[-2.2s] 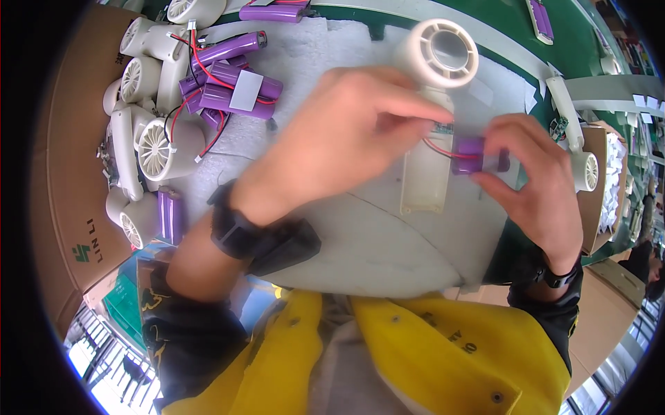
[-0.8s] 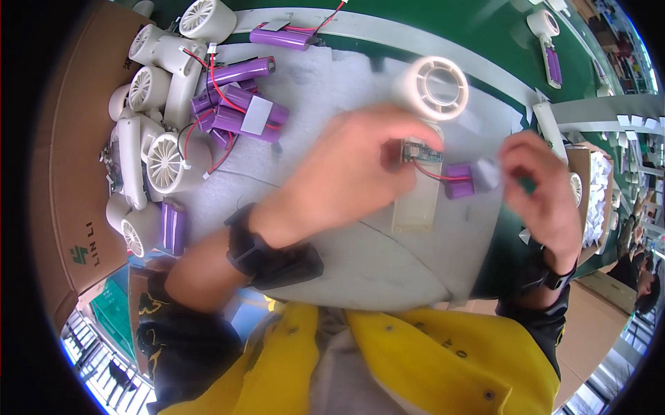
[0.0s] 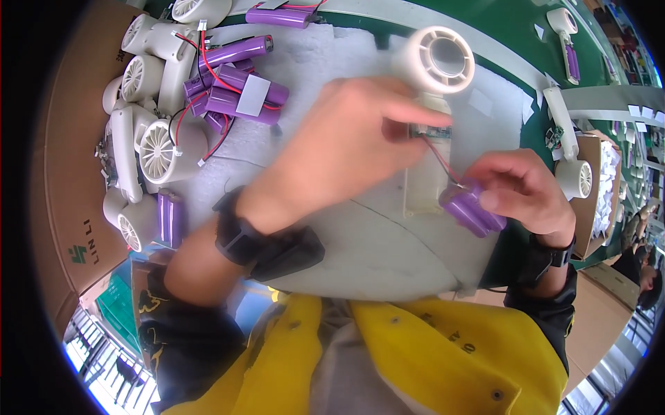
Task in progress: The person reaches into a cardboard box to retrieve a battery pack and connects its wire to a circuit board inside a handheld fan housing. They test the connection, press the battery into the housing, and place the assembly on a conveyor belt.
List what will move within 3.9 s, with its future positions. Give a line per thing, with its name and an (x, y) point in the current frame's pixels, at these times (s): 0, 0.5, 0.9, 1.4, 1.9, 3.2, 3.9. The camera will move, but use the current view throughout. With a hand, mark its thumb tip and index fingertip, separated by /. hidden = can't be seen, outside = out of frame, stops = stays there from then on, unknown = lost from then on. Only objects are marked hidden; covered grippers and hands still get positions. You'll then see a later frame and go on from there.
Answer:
white fan housing: (432, 116) (429, 116) (428, 114) (427, 114) (428, 113) (427, 128) outside
purple battery pack: (473, 207) (486, 211) (472, 206) (426, 190) (427, 183) (425, 192) outside
left hand: (407, 144)/(440, 121) (410, 146)/(439, 122) (414, 145)/(443, 123) (413, 142)/(445, 122) (414, 137)/(444, 122) (417, 169)/(439, 126) (450, 155)/(414, 148)
right hand: (477, 217)/(457, 174) (497, 265)/(463, 163) (481, 266)/(462, 164) (433, 227)/(436, 161) (436, 219)/(443, 180) (431, 213)/(432, 148) (438, 34)/outside

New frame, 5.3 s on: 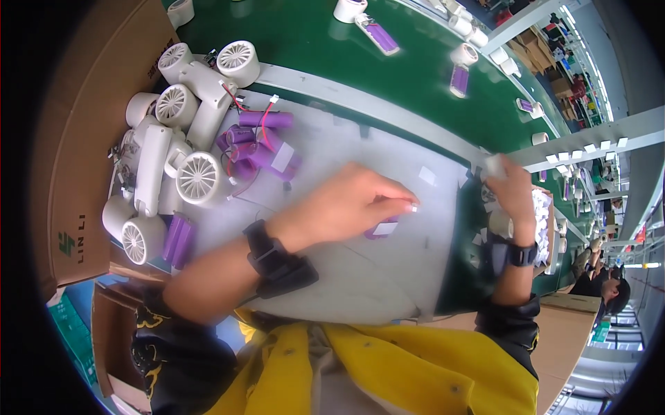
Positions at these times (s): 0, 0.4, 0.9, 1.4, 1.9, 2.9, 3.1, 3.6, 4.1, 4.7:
white fan housing: (501, 197) (427, 166) (409, 178) (407, 162) (407, 162) (400, 183) (406, 195) stops
purple battery pack: (382, 225) (374, 151) (381, 167) (399, 216) (402, 224) (439, 215) (436, 219) (424, 225) stops
small green circuit board: hidden hidden hidden (399, 157) (399, 157) (372, 183) (386, 207) stops
left hand: (406, 205)/(410, 201) (374, 122)/(382, 124) (373, 121)/(386, 125) (405, 189)/(415, 181) (409, 203)/(416, 201) (380, 206)/(384, 175) (384, 223)/(393, 194) (374, 215)/(396, 204) (375, 212)/(400, 207) (381, 221)/(403, 205)
right hand: (488, 177)/(496, 159) (434, 204)/(453, 209) (383, 251)/(404, 235) (393, 234)/(413, 198) (393, 234)/(414, 196) (449, 192)/(446, 168) (409, 212)/(415, 196) (395, 218)/(402, 204) (397, 220)/(400, 209) (393, 222)/(397, 212)

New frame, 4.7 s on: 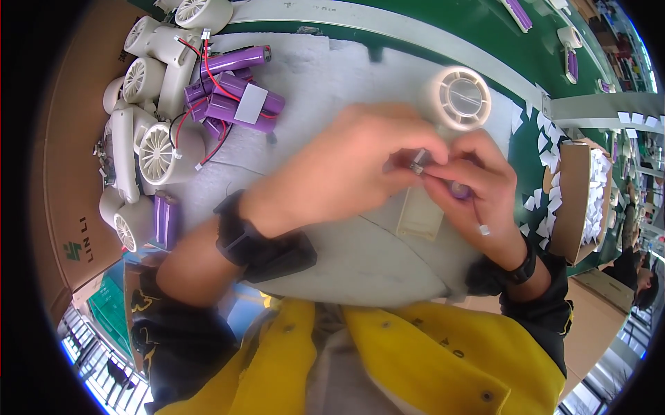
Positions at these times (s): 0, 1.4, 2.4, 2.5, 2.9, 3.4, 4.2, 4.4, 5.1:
white fan housing: (441, 145) (442, 148) (444, 150) (444, 151) (444, 148) (441, 146) (438, 153) (439, 152) (431, 156)
purple battery pack: (460, 189) (480, 186) (479, 192) (479, 192) (478, 196) (479, 185) (470, 186) (462, 201) (459, 200)
small green circuit board: (419, 163) (416, 161) (433, 165) (435, 168) (441, 153) (448, 159) (445, 165) (446, 157) (440, 160)
left hand: (408, 180)/(437, 162) (416, 184)/(423, 172) (406, 179)/(429, 166) (408, 180)/(431, 169) (414, 170)/(448, 146) (412, 165)/(446, 140) (406, 171)/(436, 162) (415, 172)/(445, 147) (409, 169)/(437, 143)
right hand: (426, 180)/(431, 168) (439, 178)/(444, 167) (439, 186)/(440, 180) (440, 186)/(441, 181) (438, 179)/(443, 173) (439, 171)/(460, 142) (431, 176)/(439, 148) (433, 173)/(444, 147) (439, 173)/(447, 158)

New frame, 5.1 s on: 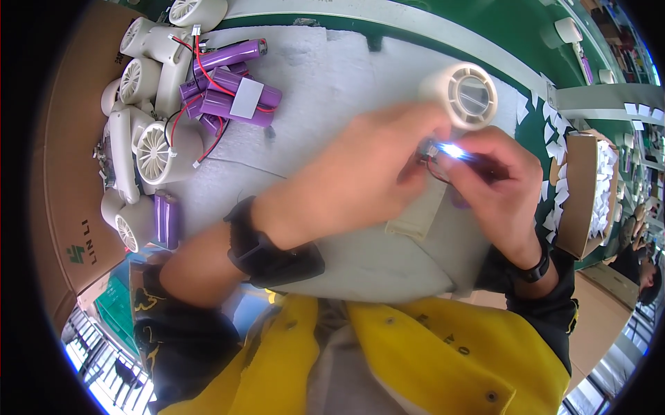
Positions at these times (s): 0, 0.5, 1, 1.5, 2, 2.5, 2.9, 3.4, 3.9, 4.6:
white fan housing: (434, 147) (434, 147) (431, 146) (434, 145) (436, 145) (438, 146) (438, 152) (439, 153) (422, 120) (416, 121)
purple battery pack: (464, 193) (472, 183) (477, 179) (477, 182) (479, 186) (480, 186) (486, 189) (477, 197) (463, 157) (462, 161)
small green circuit board: (444, 151) (437, 154) (437, 153) (437, 152) (433, 151) (434, 153) (445, 167) (446, 173) (421, 126) (415, 127)
left hand: (412, 162)/(440, 135) (411, 165)/(436, 137) (409, 174)/(440, 136) (412, 175)/(442, 138) (412, 177)/(435, 138) (423, 174)/(447, 139) (422, 158)/(440, 144) (418, 162)/(450, 161) (391, 134)/(432, 124) (385, 138)/(425, 122)
right hand: (443, 165)/(451, 149) (446, 165)/(449, 147) (443, 166)/(451, 150) (445, 166)/(452, 150) (444, 163)/(453, 146) (444, 168)/(455, 151) (452, 155)/(461, 141) (450, 209)/(457, 147) (488, 175)/(489, 151) (492, 176)/(492, 165)

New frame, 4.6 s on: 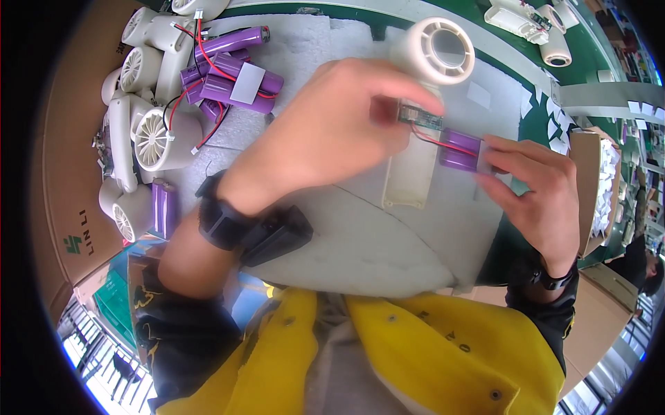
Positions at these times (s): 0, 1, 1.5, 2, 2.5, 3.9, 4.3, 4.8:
white fan housing: (421, 111) (426, 114) (430, 117) (419, 114) hidden (444, 121) (449, 122) (439, 121)
small green circuit board: (420, 117) (422, 121) (427, 123) (417, 122) hidden (437, 130) (443, 130) (432, 129)
pair of white fan housings: (532, 29) (532, 29) (532, 29) (578, 50) (547, 38) hidden hidden (582, 119)
white fan housing: hidden hidden hidden outside outside outside outside (539, 95)
left hand: (389, 127)/(430, 113) (396, 132)/(432, 115) (404, 135)/(439, 118) (399, 132)/(430, 116) unknown
right hand: (496, 170)/(497, 158) (489, 174)/(495, 168) (490, 179)/(494, 172) (537, 46)/(533, 18) (539, 47)/(526, 26) outside outside (542, 148)/(557, 163)

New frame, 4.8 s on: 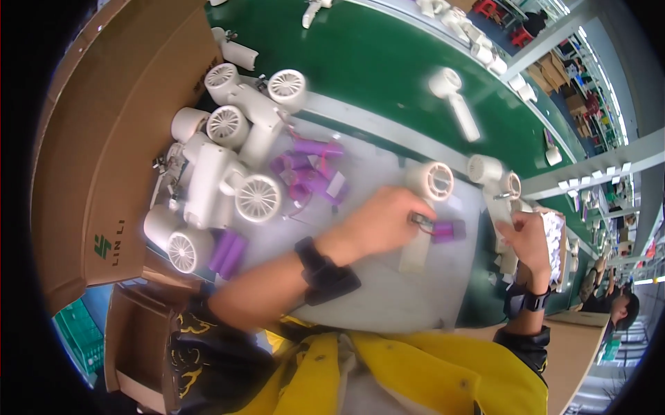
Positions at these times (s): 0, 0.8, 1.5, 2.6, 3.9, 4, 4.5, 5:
white fan housing: (423, 215) (416, 201) (419, 202) (418, 199) (475, 91) stops
purple battery pack: (448, 231) (438, 259) (427, 254) (409, 240) hidden hidden (483, 113) (483, 113)
small green circuit board: (422, 221) (407, 213) hidden hidden hidden hidden hidden hidden
white fan housing: hidden hidden hidden hidden (408, 33) (405, 35) (384, 65) (388, 74)
white fan housing: (231, 49) (231, 49) (231, 49) (231, 49) (231, 49) (231, 49) (231, 49) (369, 91)
left hand: (413, 226)/(432, 216) (397, 220)/(417, 203) (405, 223)/(423, 207) (407, 236)/(424, 204) (437, 216)/(439, 213) (435, 216)/(437, 213) (432, 221)/(433, 219) (427, 223)/(429, 220)
right hand: (498, 227)/(510, 235) (445, 285)/(425, 224) (425, 284)/(425, 226) (408, 263)/(421, 217) (397, 53)/(402, 39) (395, 48)/(401, 43) (389, 79)/(398, 90) (399, 113)/(414, 114)

